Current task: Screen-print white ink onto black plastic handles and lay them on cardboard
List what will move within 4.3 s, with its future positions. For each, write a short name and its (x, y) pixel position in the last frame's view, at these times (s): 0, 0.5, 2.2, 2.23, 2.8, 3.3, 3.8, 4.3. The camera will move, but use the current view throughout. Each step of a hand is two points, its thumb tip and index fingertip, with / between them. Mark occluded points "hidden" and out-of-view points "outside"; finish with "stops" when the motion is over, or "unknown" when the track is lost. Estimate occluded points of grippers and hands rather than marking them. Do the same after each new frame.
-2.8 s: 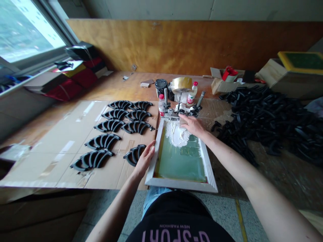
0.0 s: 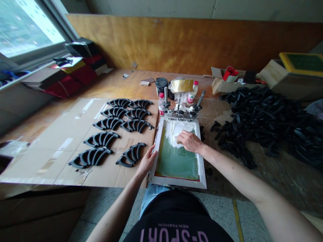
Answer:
screen-printing frame with green mesh: (178, 152) (179, 153) (186, 119) (186, 119) (186, 119) (179, 151) stops
small ink-covered squeegee: (177, 140) (178, 141) (182, 106) (182, 106) (182, 106) (182, 106) (178, 142) (180, 122)
black plastic handle: hidden hidden (211, 131) (210, 131) (179, 139) hidden hidden hidden
left hand: (157, 151)/(155, 146) (157, 151)/(155, 146) (124, 162)/(123, 171) (125, 160)/(124, 169) (148, 110)/(158, 119) (157, 148)/(155, 142) (157, 148)/(156, 143) (156, 146)/(154, 140)
right hand: (181, 140)/(180, 142) (180, 143)/(179, 144) (212, 134)/(209, 131) (211, 134)/(208, 131) (187, 143)/(182, 139) (187, 122)/(188, 111) (183, 142)/(180, 144) (178, 126)/(176, 119)

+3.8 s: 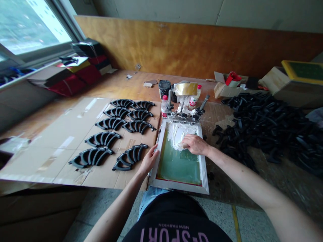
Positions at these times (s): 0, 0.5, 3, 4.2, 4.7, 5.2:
screen-printing frame with green mesh: (180, 157) (181, 156) (193, 122) stops
small ink-covered squeegee: (180, 145) (182, 124) (188, 111) stops
white wiping cloth: hidden hidden hidden (168, 158) (173, 166) (167, 162)
black plastic handle: hidden hidden (167, 156) (159, 162) (162, 162) (159, 163)
left hand: (159, 151)/(158, 145) (158, 148)/(156, 142) (169, 162)/(165, 159) (161, 165)/(161, 159) stops
right hand: (186, 145)/(182, 146) (181, 129)/(179, 122) (218, 136)/(215, 136) (172, 168)/(163, 162) (176, 171)/(171, 171) (164, 156)/(167, 156)

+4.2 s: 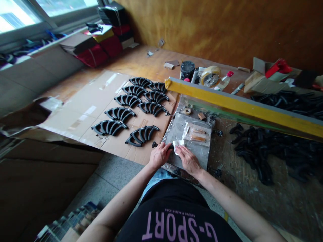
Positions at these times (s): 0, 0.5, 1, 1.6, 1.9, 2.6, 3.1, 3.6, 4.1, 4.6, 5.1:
screen-printing frame with green mesh: (222, 108) (222, 108) (222, 108) (222, 108) (222, 108) (222, 108) (222, 108) (222, 108) (205, 138) (191, 144) (191, 145)
small ink-covered squeegee: (212, 100) (212, 100) (212, 100) (212, 100) (212, 100) (212, 100) (212, 100) (212, 100) (212, 100) (201, 122) (198, 132)
white wiping cloth: (178, 145) (182, 153) (176, 148) (217, 149) (230, 114) (224, 111) stops
black plastic handle: (169, 147) (172, 147) (169, 148) (173, 146) (173, 147) (184, 148) (229, 159) hidden hidden hidden hidden
left hand: (171, 150)/(171, 144) (171, 150)/(170, 144) (171, 150)/(170, 144) (171, 150)/(171, 144) (171, 150)/(172, 144) (182, 151)/(182, 147) (225, 163)/(226, 154) (178, 119)/(177, 114) (170, 114)/(176, 118) (172, 137)/(170, 131) (172, 136)/(170, 131)
right hand: (181, 155)/(173, 147) (186, 159)/(179, 158) (175, 142)/(178, 143) (219, 143)/(221, 144) (241, 114)/(239, 114) (235, 140)/(233, 138) (234, 142)/(233, 142) (203, 136)/(197, 133) (228, 130)/(225, 129) (202, 125)/(201, 125) (201, 136)/(195, 134)

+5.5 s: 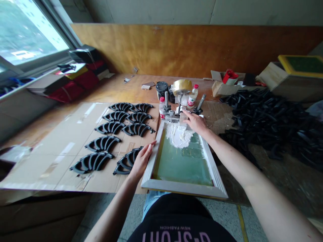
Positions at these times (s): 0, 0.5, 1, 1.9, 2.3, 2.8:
screen-printing frame with green mesh: (182, 155) (191, 116) stops
small ink-covered squeegee: (183, 118) (184, 110) stops
black plastic handle: hidden (183, 143) (138, 172) (119, 177) hidden hidden
left hand: (152, 145)/(156, 143) (148, 125)/(156, 124) (128, 169)/(136, 176) (116, 175)/(124, 179) (119, 169)/(119, 167) (121, 165)/(119, 165)
right hand: (185, 120)/(184, 110) (188, 145)/(186, 140) (142, 174)/(141, 168) (132, 161)/(136, 156) (133, 160)/(137, 154) (136, 160)/(139, 157)

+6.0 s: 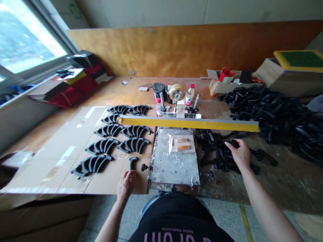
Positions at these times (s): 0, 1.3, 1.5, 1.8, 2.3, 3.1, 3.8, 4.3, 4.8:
screen-printing frame with green mesh: (183, 124) (180, 130) (177, 150) (177, 155) (177, 155) (181, 131) (180, 119) (180, 119) (179, 152)
small ink-covered squeegee: (180, 111) (180, 111) (180, 111) (178, 127) (174, 142) (175, 115) stops
black plastic handle: (233, 143) (179, 143) (179, 143) (179, 143) (179, 143) (179, 143) (126, 167) (124, 171) (124, 171)
left hand: (135, 175)/(135, 173) (138, 122)/(151, 125) (143, 137)/(152, 138) (156, 153)/(154, 146) (156, 153)/(154, 147) (143, 123)/(150, 123) (132, 164)/(133, 174) (132, 134)/(138, 137) (146, 144)/(152, 143)
right hand: (226, 142)/(231, 140) (193, 135)/(192, 132) unknown

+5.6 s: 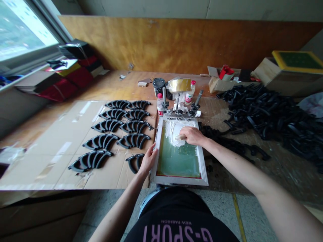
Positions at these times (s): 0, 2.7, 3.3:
small ink-covered squeegee: (179, 136) (181, 114) (178, 140)
left hand: (157, 149)/(155, 145) (151, 139)/(156, 139) (157, 150)/(156, 145)

